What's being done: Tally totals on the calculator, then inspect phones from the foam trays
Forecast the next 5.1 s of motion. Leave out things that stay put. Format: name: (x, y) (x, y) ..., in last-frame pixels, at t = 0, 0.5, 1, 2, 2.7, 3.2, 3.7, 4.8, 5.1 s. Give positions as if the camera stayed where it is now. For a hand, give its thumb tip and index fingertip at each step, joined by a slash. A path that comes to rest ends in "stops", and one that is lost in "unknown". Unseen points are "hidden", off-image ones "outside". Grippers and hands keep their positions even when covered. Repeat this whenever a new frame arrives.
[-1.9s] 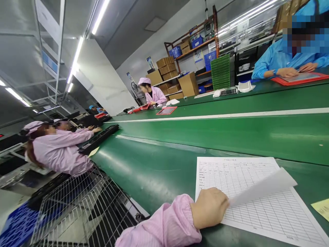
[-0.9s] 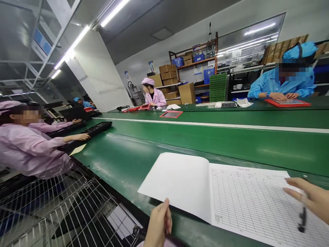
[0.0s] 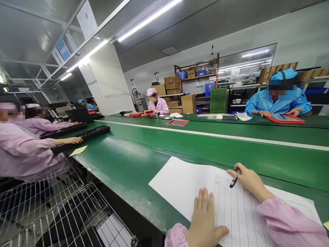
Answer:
white pad of printed report forms: (236, 211) (254, 188) (299, 231) outside (264, 246) stops
clear and black pen: (235, 178) (303, 171) outside outside outside outside outside outside outside
left hand: (225, 231)/(210, 194) (218, 175)/(227, 176) (226, 192)/(227, 189) outside/(258, 240) outside/(291, 243) outside/(292, 245) outside/(292, 245) outside/(292, 245) outside/(291, 245)
right hand: (228, 168)/(235, 172) (271, 152)/(277, 141) (303, 179)/(310, 184) (307, 194)/(302, 202) (280, 198)/(281, 204) (280, 199)/(295, 215) (280, 200)/(293, 215) (280, 197)/(298, 215) (286, 194)/(293, 205)

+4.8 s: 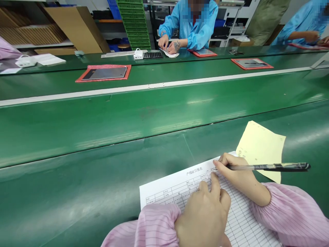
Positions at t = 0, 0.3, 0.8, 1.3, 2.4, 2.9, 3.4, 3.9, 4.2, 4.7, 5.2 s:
clear and black pen: (262, 167) (270, 167) (269, 168) stops
left hand: outside/(219, 192) outside/(219, 193) (236, 239)/(219, 190) (235, 233)/(220, 183) (235, 233)/(220, 182) (235, 234)/(220, 182) (235, 233)/(220, 183) stops
right hand: (214, 159)/(228, 171) (218, 154)/(223, 160) (220, 159)/(222, 164) (221, 160)/(224, 165) (221, 160)/(233, 171) unknown

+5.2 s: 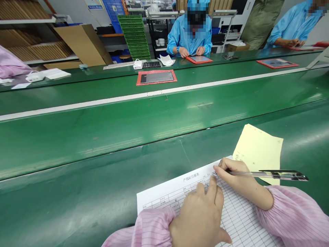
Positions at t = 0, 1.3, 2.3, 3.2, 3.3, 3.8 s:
clear and black pen: (261, 174) (264, 172) (264, 173) (264, 160) (264, 158) (284, 175)
left hand: (232, 240)/(218, 187) (230, 242)/(217, 188) (230, 241)/(217, 188) (227, 240)/(219, 186) (229, 242)/(220, 187) (245, 239)/(226, 186)
right hand: (215, 165)/(227, 176) (218, 163)/(230, 175) (218, 163)/(231, 174) (223, 157)/(235, 167) (229, 155)/(236, 164) (234, 164)/(235, 169)

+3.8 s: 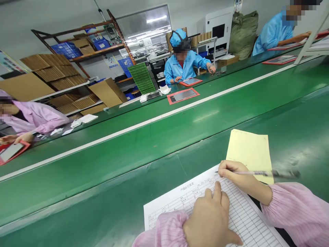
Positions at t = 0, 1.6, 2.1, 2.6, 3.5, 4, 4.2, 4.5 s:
clear and black pen: (258, 173) hidden hidden hidden (251, 167) stops

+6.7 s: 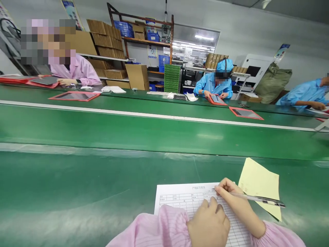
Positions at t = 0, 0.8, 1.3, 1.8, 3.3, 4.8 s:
clear and black pen: (249, 197) (245, 195) (246, 194) (248, 192) (245, 192) hidden
left hand: (218, 228)/(218, 216) (224, 226)/(225, 217) (219, 230)/(224, 217) (220, 229)/(223, 217) (219, 230)/(224, 215) outside/(179, 234)

